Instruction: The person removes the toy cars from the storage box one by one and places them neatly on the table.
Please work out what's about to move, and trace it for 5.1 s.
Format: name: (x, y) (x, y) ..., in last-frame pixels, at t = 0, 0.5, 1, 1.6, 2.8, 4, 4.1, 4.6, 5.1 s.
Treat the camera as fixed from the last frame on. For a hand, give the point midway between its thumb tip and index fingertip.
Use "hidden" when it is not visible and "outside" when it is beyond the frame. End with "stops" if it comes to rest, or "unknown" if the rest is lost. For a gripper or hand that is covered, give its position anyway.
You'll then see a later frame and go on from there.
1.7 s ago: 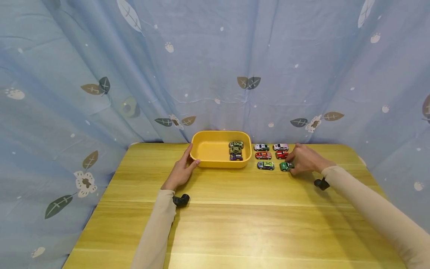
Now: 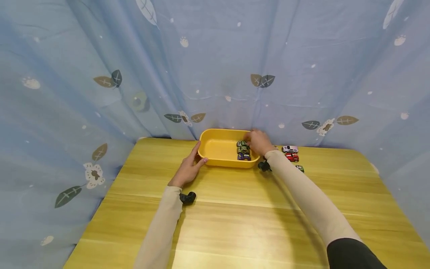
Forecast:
dark green camouflage toy car: (243, 143) (242, 143) (245, 135) (281, 134) (308, 149) stops
right hand: (243, 142) (244, 144) (246, 134) (282, 134) (311, 148) (256, 137) (247, 139) (240, 145) (240, 148)

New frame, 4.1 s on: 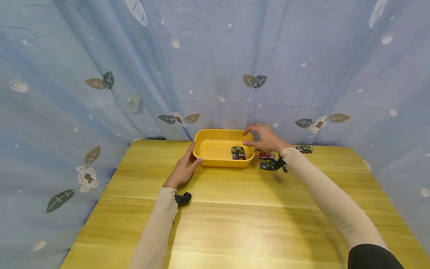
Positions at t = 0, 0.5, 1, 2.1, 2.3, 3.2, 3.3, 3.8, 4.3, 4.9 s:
olive camouflage toy car: (238, 150) (238, 150) (237, 150) (239, 140) (245, 138) (285, 140) (290, 141) (307, 152) (306, 157) (304, 156)
right hand: (242, 139) (235, 146) (235, 149) (237, 140) (243, 136) (283, 139) (289, 140) (304, 150) (305, 155) (303, 155)

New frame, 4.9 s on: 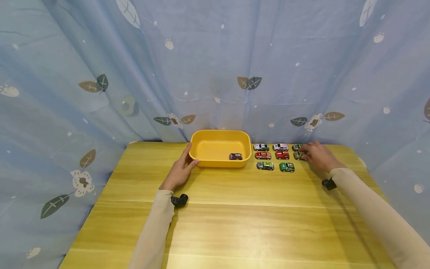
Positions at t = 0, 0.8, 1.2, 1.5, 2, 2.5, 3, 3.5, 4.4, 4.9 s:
dark blue toy car: (235, 156) (235, 156) (235, 156) (235, 157) (235, 155) (236, 146) (249, 141) (285, 144) (306, 167) (305, 167)
right hand: (299, 155) (267, 145) (234, 149) (234, 156) (235, 157) (236, 147) (248, 142) (285, 144) (306, 168) (305, 167)

